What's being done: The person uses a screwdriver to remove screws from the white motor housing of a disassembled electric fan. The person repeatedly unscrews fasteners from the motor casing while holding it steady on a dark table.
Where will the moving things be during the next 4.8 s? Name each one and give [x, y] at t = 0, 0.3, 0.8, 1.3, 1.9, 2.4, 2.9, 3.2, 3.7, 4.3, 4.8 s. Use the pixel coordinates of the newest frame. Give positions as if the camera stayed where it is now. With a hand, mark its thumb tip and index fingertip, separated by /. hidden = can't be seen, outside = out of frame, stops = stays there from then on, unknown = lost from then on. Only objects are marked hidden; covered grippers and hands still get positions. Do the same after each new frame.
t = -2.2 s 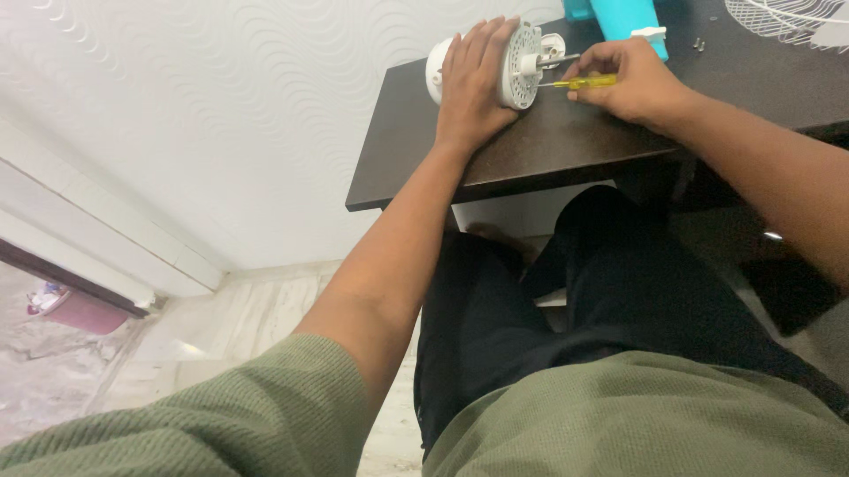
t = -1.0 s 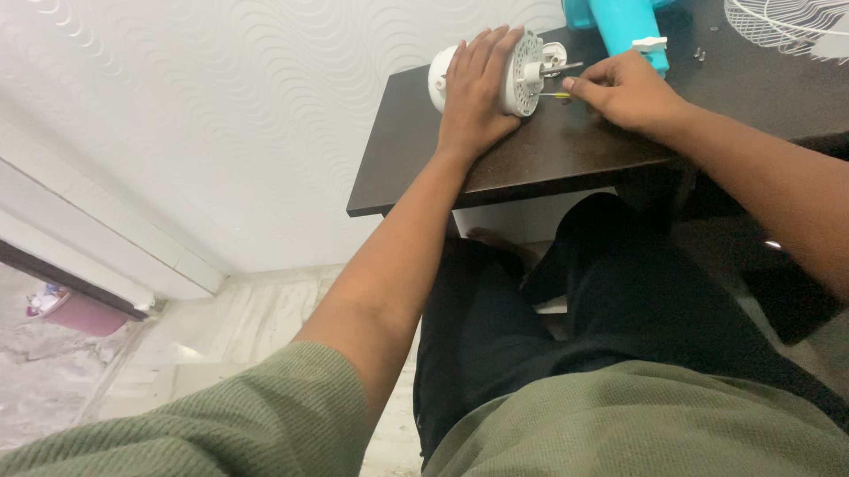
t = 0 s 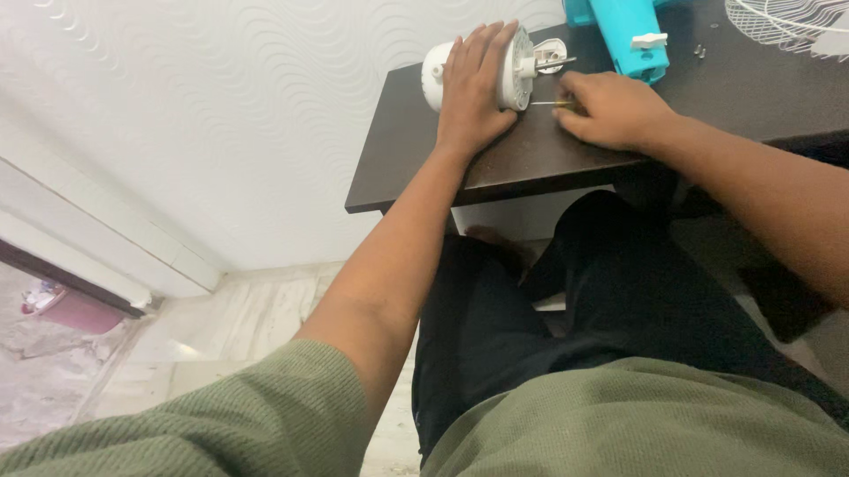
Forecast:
yellow-handled screwdriver: [564, 103] [551, 81] [544, 78] [536, 85] [546, 96] [555, 100] [553, 97] [551, 96] [546, 94] stops
left hand: [513, 104]/[512, 23] [490, 87]/[506, 21] [493, 84]/[502, 25] [495, 67]/[499, 25] [513, 40]/[493, 26] [523, 31]/[504, 36] stops
right hand: [563, 114]/[570, 97] [534, 94]/[540, 88] [527, 88]/[532, 89] [530, 106]/[536, 87] [545, 107]/[547, 92] [535, 104]/[542, 100] [531, 103]/[536, 95] [531, 104]/[535, 95] [532, 104]/[531, 92] stops

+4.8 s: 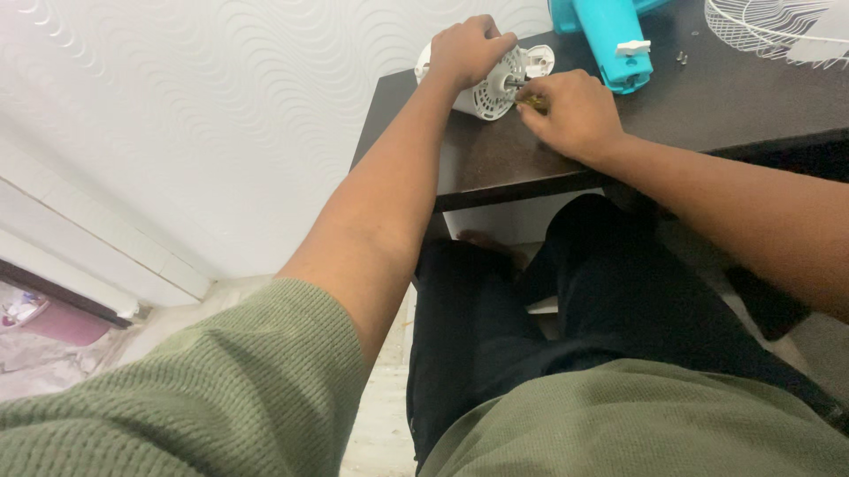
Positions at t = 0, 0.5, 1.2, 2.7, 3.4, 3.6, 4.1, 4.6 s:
yellow-handled screwdriver: [532, 102] [527, 106] [520, 105] [498, 113] stops
right hand: [520, 109]/[522, 96] [520, 116]/[517, 105] [516, 114]/[514, 104] [507, 122]/[519, 107] [509, 118]/[516, 104] [513, 117]/[519, 108] stops

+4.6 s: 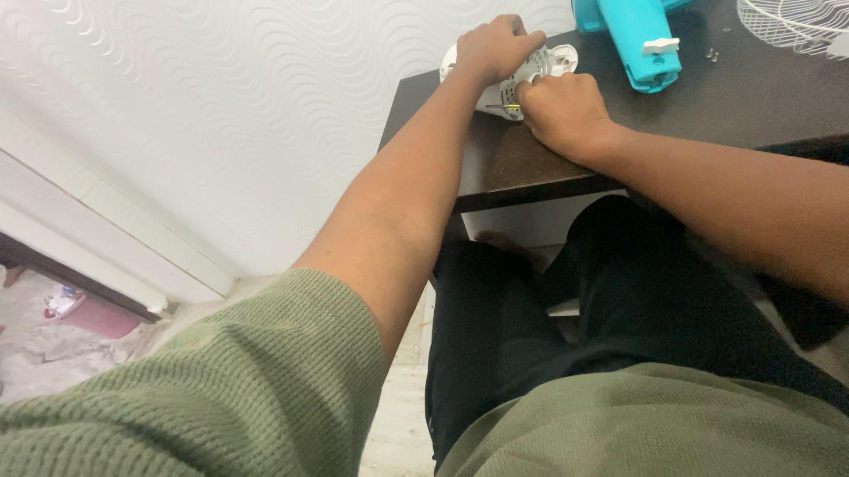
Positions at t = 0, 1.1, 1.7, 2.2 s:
yellow-handled screwdriver: [515, 107] [516, 111] [551, 118] [616, 96]
right hand: [532, 109]/[537, 104] [520, 122]/[535, 110] [551, 134]/[556, 111] [603, 119]/[616, 87]

